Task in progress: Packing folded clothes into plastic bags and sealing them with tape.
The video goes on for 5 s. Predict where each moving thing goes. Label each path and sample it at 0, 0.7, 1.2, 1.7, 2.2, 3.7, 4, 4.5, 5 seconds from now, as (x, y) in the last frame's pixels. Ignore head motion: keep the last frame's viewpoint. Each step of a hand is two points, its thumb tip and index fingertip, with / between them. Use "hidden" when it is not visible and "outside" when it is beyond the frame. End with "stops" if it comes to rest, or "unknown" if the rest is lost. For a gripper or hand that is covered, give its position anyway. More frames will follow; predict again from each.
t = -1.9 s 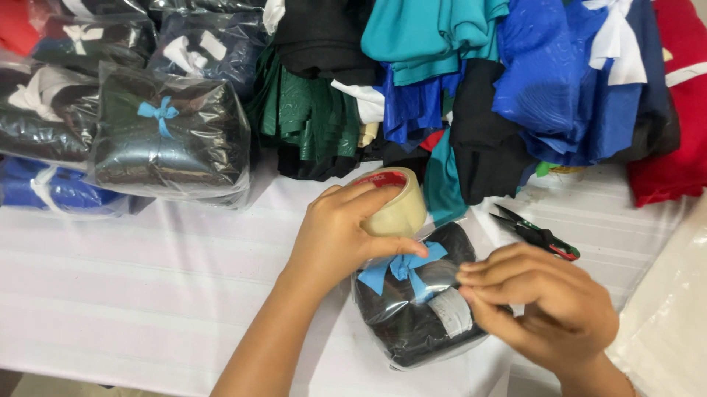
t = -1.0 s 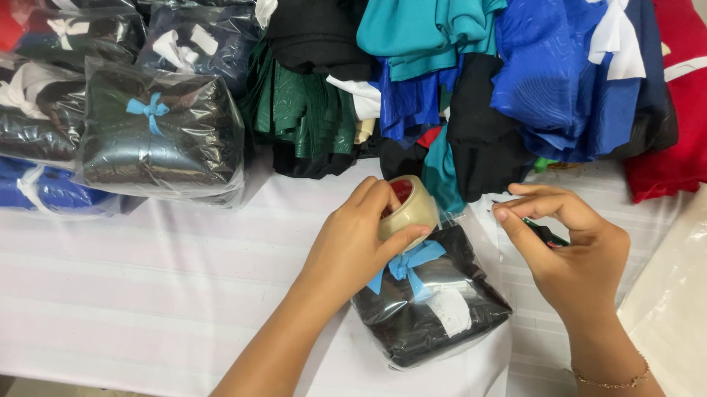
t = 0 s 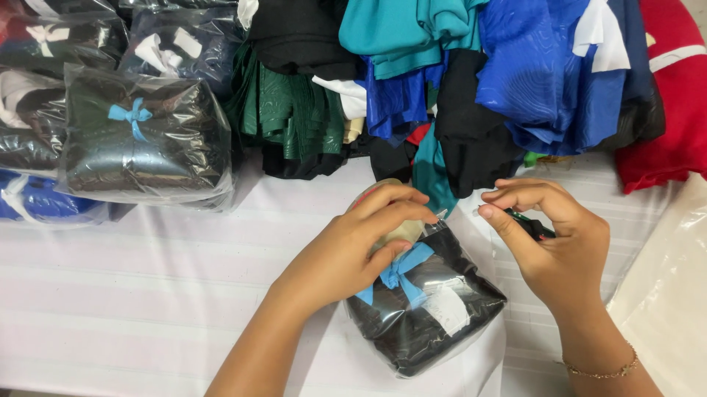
roll of clear tape: (387, 216) (384, 219) (384, 219) (384, 219) (383, 218) (401, 241) (402, 244) (409, 248) (409, 247)
bagged black clothes with blue bow and white label: (424, 300) (424, 300) (424, 300) (424, 300) (424, 300) (424, 300) (424, 300) (439, 322) (443, 321)
left hand: (406, 243)/(435, 221) (406, 248)/(440, 234) (406, 249)/(445, 234) (403, 249)/(445, 229) (397, 252)/(449, 236) (406, 265)/(447, 214) (408, 266)/(453, 219) (420, 257)/(448, 202) (415, 253)/(441, 201)
right hand: (483, 207)/(495, 212) (482, 215)/(493, 216) (482, 215)/(492, 209) (486, 211)/(496, 211) (516, 198)/(521, 200) (468, 207)/(476, 222) (496, 205)/(491, 214) (493, 217)/(484, 243) (507, 256)/(488, 248)

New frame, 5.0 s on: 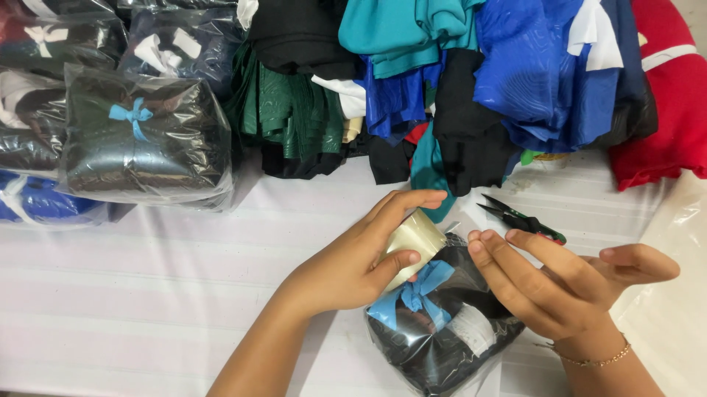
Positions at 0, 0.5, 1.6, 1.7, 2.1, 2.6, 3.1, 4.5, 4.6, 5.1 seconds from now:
roll of clear tape: (409, 245) (410, 245) (415, 251) (414, 251) (409, 261) (405, 279) (403, 283) (399, 235) stops
black thread snips: (524, 223) (524, 223) (524, 223) (524, 223) (524, 223) (524, 223) (524, 223) (518, 225) (518, 208) (483, 222)
bagged black clothes with blue bow and white label: (444, 315) (443, 314) (447, 320) (447, 321) (448, 321) (449, 327) (451, 327) (457, 330) stops
left hand: (415, 251)/(440, 200) (414, 251)/(444, 199) (420, 248)/(451, 207) (422, 247)/(451, 205) (424, 259)/(458, 238) (429, 283)/(461, 257) (426, 285)/(464, 253) (422, 237)/(435, 185) (420, 233)/(432, 184) (426, 238)/(441, 189)
right hand: (505, 253)/(486, 246) (506, 233)/(488, 260) (507, 236)/(497, 252) (509, 232)/(502, 249) (502, 196)/(507, 228) (487, 215)/(537, 244) (477, 223)/(539, 241) (519, 248)/(513, 221) (518, 231)/(512, 198) (476, 234)/(468, 211)

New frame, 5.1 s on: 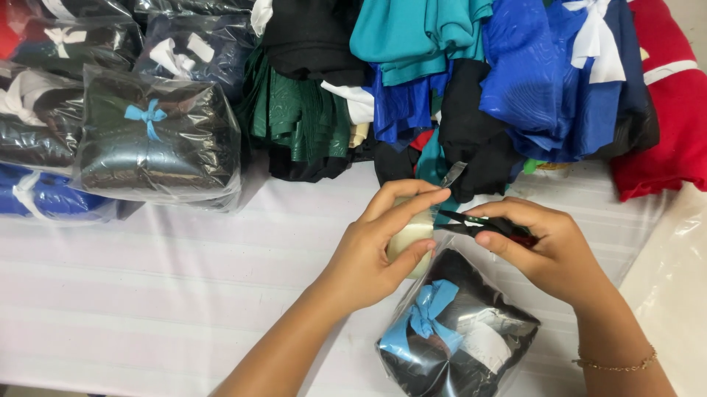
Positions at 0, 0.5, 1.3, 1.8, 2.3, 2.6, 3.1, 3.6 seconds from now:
roll of clear tape: (409, 236) (415, 241) (417, 245) (420, 246) (423, 249) (425, 251) (425, 253) (428, 256)
black thread snips: (486, 227) (472, 236) (473, 237) stops
left hand: (431, 241)/(447, 193) (439, 247)/(454, 202) (439, 248)/(457, 205) (443, 249)/(460, 208) (445, 252)/(463, 212) (447, 253)/(464, 212) (448, 255)/(466, 213) (449, 258)/(468, 214)
right hand: (479, 239)/(471, 216) (454, 246)/(457, 224) (453, 245)/(460, 227) (453, 245)/(458, 229) (451, 247)/(458, 231) (451, 247)/(456, 232) (451, 246)/(461, 236) (453, 240)/(465, 236)

